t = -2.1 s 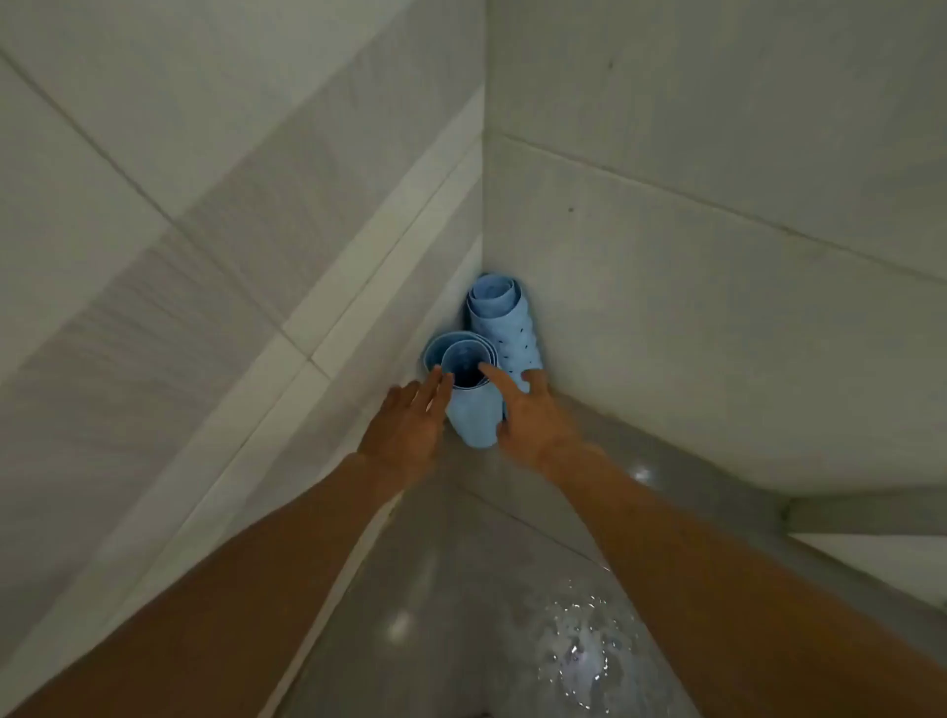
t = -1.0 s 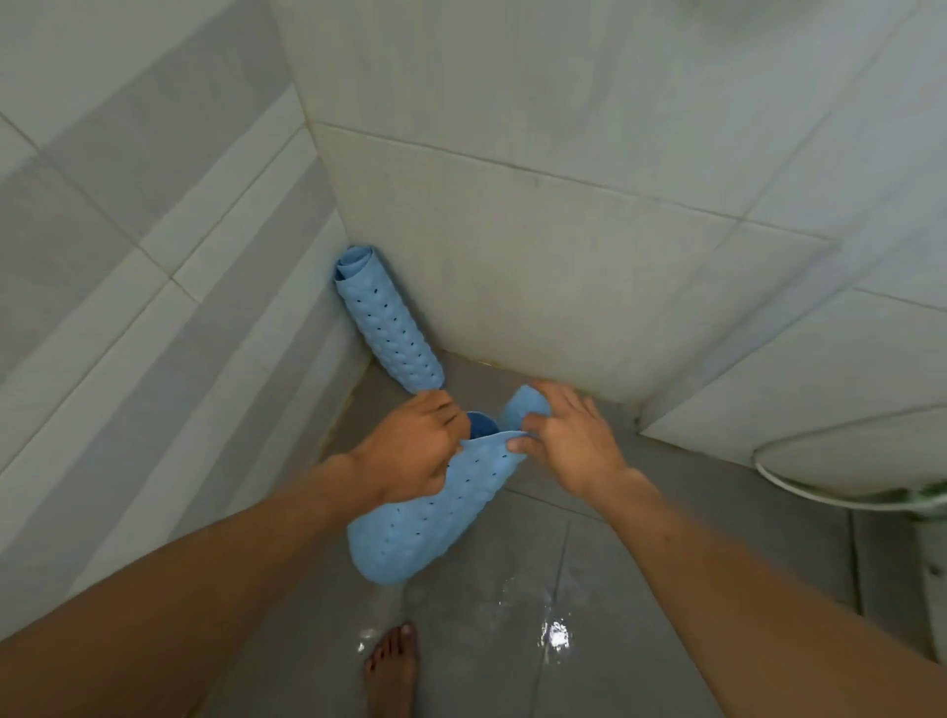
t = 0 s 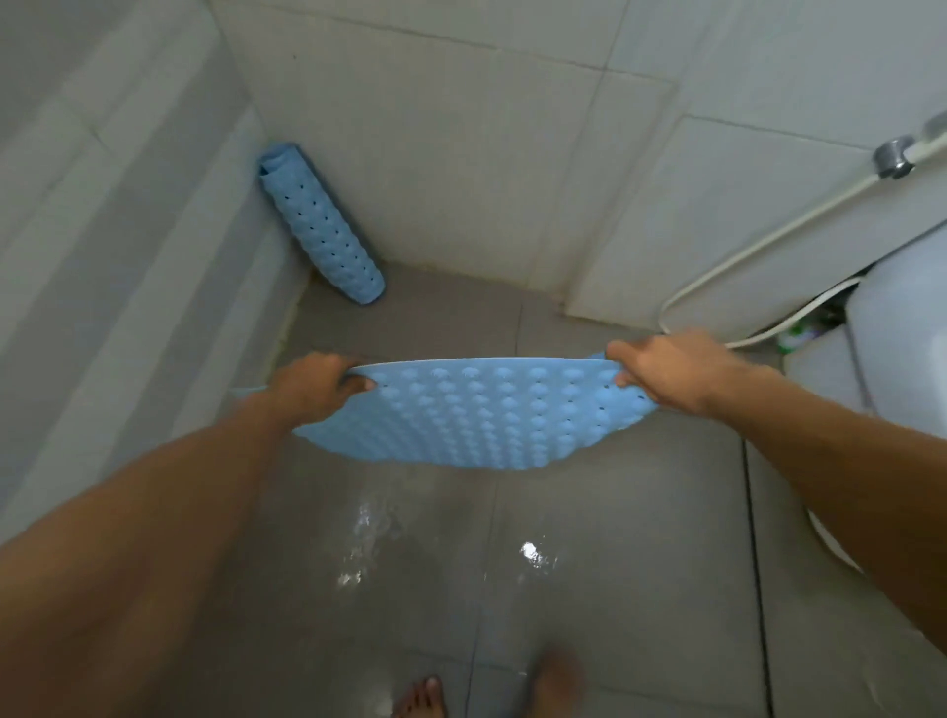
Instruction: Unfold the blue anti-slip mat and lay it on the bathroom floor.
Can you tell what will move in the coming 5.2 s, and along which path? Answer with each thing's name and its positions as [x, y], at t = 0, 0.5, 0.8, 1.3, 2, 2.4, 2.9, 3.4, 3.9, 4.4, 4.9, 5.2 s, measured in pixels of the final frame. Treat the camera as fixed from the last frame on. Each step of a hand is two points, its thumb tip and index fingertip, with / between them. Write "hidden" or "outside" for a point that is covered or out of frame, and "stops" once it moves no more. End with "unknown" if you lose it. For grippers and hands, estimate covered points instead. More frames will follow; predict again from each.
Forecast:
blue anti-slip mat: [481, 412] [496, 509] [493, 489] [487, 474] [490, 463] [499, 462] stops
left hand: [376, 381]/[359, 381] [410, 452]/[400, 445] [439, 410]/[422, 393] [451, 427]/[431, 399] [461, 420]/[444, 392] [467, 421]/[451, 394] [472, 419]/[454, 396] [434, 421]/[421, 395] [435, 390]/[422, 367] stops
right hand: [621, 376]/[615, 361] [613, 462]/[616, 457] [593, 431]/[596, 424] [546, 442]/[555, 423] [562, 443]/[581, 424] [568, 444]/[588, 425] [570, 446]/[590, 427] [508, 434]/[524, 413] [465, 394]/[478, 377] stops

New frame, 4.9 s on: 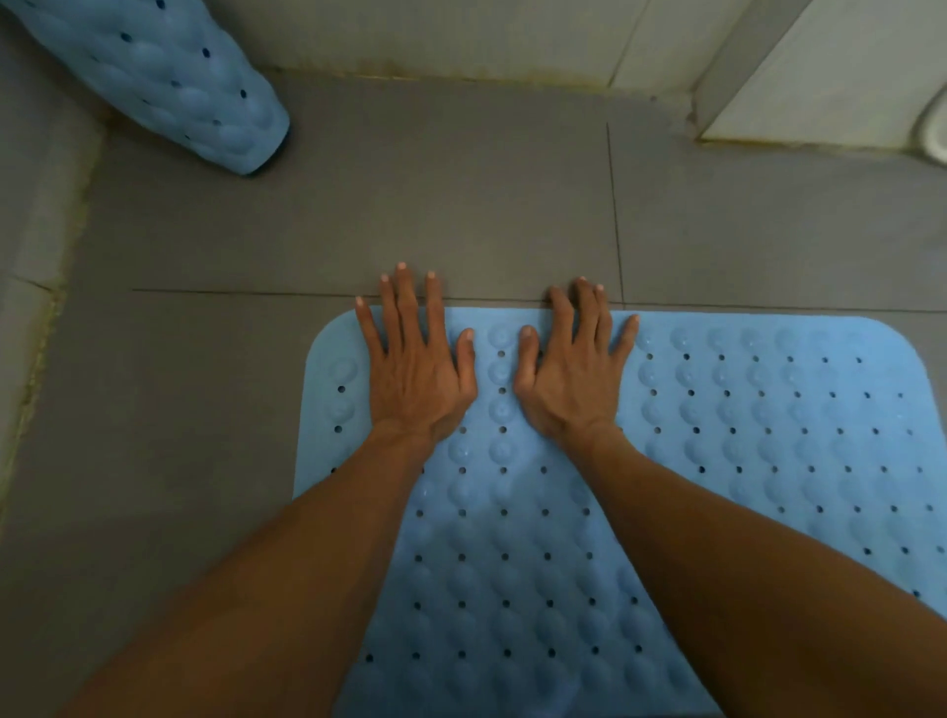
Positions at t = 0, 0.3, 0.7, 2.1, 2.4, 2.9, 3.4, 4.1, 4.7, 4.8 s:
left hand: [466, 332]/[426, 277] [457, 335]/[422, 288] [668, 406]/[619, 351] [752, 390]/[708, 349] [717, 445]/[681, 403] [631, 529]/[583, 474] [646, 522]/[597, 461] [649, 524]/[597, 455] unknown
right hand: [533, 330]/[560, 294] [541, 335]/[564, 301] [769, 429]/[780, 375] [809, 393]/[822, 358] [816, 399]/[823, 362] [727, 523]/[741, 477] [711, 521]/[734, 461] [700, 518]/[722, 455] unknown

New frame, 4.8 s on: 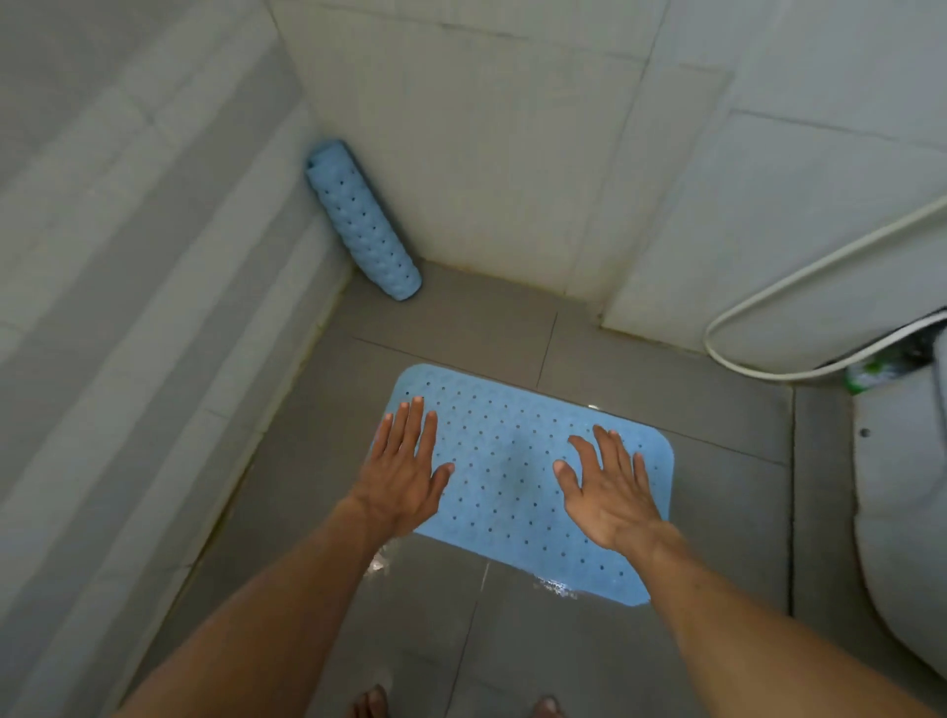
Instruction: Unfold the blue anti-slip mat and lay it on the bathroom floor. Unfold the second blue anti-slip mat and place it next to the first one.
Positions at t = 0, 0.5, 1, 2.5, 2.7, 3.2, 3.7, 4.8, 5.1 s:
blue anti-slip mat: [364, 222] [364, 222] [364, 222] [459, 285] [504, 291] [453, 391] [451, 632] [476, 632] [472, 638]
left hand: [449, 457]/[427, 404] [321, 285]/[301, 243] [300, 195]/[288, 162] [414, 183]/[426, 180] [427, 180]/[450, 174] [311, 309]/[355, 294] [330, 539]/[341, 532] [406, 526]/[406, 523] [406, 527]/[405, 519]
right hand: [563, 459]/[572, 432] [468, 256]/[487, 229] [359, 171]/[360, 152] [517, 254]/[523, 238] [600, 319]/[596, 303] [581, 492]/[586, 502] [603, 603]/[620, 606] [577, 604]/[628, 591] [583, 615]/[633, 596]

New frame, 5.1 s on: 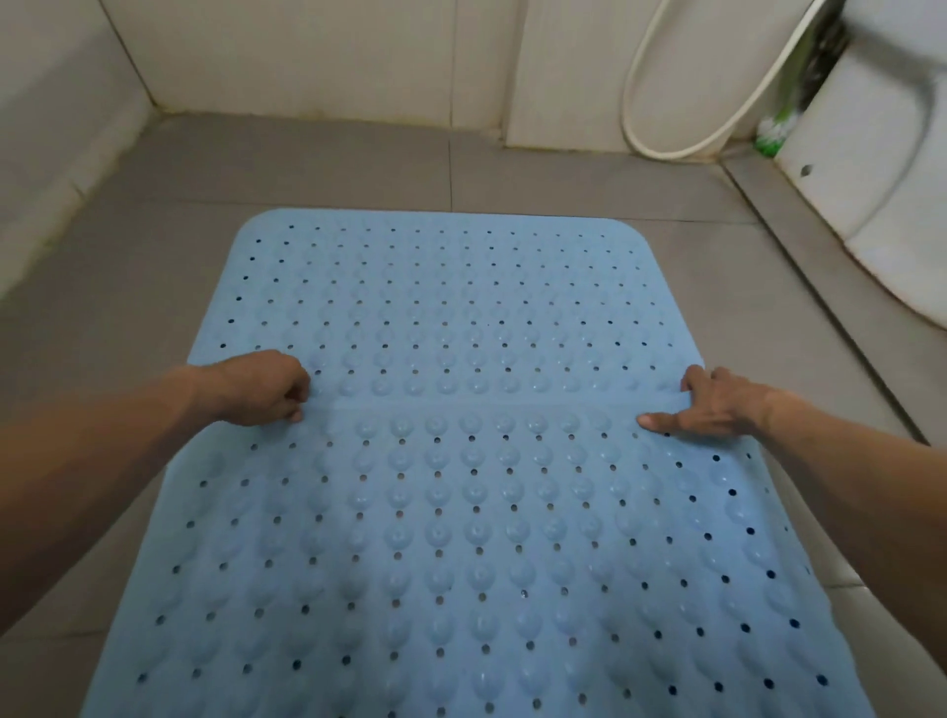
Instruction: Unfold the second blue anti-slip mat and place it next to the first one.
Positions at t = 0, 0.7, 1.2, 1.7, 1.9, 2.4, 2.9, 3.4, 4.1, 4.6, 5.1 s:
blue anti-slip mat: [473, 563] [473, 563] [505, 585] stops
left hand: [299, 412]/[294, 403] [342, 438]/[332, 384] [395, 452]/[366, 400] [375, 460]/[335, 417] [378, 461]/[333, 415] [383, 457]/[337, 406] [417, 456]/[375, 412] [630, 445]/[587, 402] [625, 446]/[577, 403] [578, 502]/[538, 448] [485, 599]/[436, 538]
right hand: [637, 419]/[683, 389] [652, 417]/[657, 376] [608, 426]/[620, 392] [444, 458]/[467, 418] [441, 453]/[467, 414] [440, 455]/[466, 418] [521, 459]/[519, 426] [668, 445]/[675, 415] [661, 445]/[671, 408] [664, 453]/[681, 418] [523, 590]/[543, 536]

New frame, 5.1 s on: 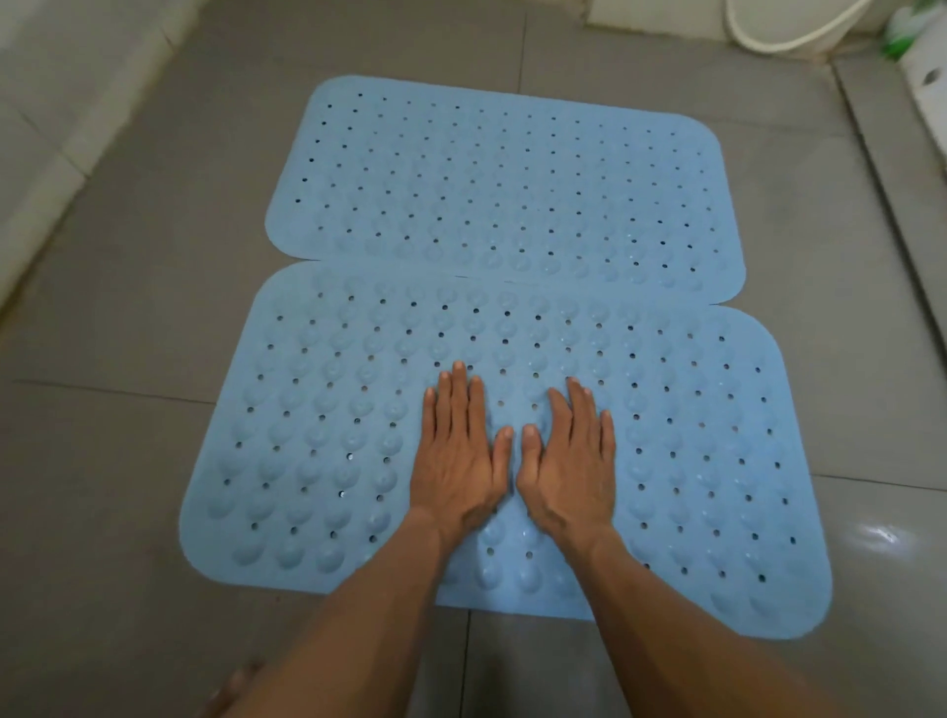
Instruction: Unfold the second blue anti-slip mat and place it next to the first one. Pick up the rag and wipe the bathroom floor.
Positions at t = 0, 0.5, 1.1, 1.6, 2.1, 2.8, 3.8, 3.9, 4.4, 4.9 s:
left hand: [501, 428]/[468, 378] [498, 411]/[466, 363] [495, 403]/[465, 378] [471, 260]/[418, 276] unknown
right hand: [533, 428]/[558, 394] [539, 411]/[574, 375] [548, 404]/[571, 380] [659, 222]/[635, 240] unknown

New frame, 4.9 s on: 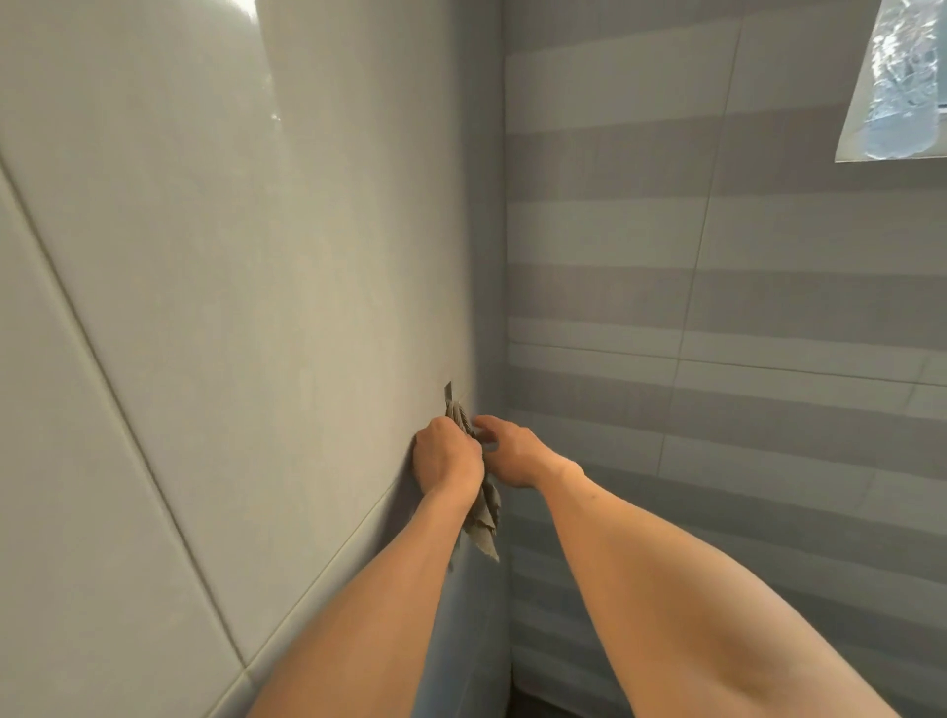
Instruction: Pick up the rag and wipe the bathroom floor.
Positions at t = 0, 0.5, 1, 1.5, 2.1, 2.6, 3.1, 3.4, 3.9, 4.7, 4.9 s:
brown rag: [479, 486] [578, 410] [790, 551] [913, 698] outside outside outside outside outside outside outside
left hand: [463, 433]/[453, 438] [539, 375]/[533, 386] [744, 480]/[742, 484] [894, 654]/[890, 643] outside outside outside outside outside outside outside
right hand: [481, 451]/[472, 423] [598, 382]/[601, 392] [860, 550]/[863, 555] outside outside outside outside outside outside outside outside

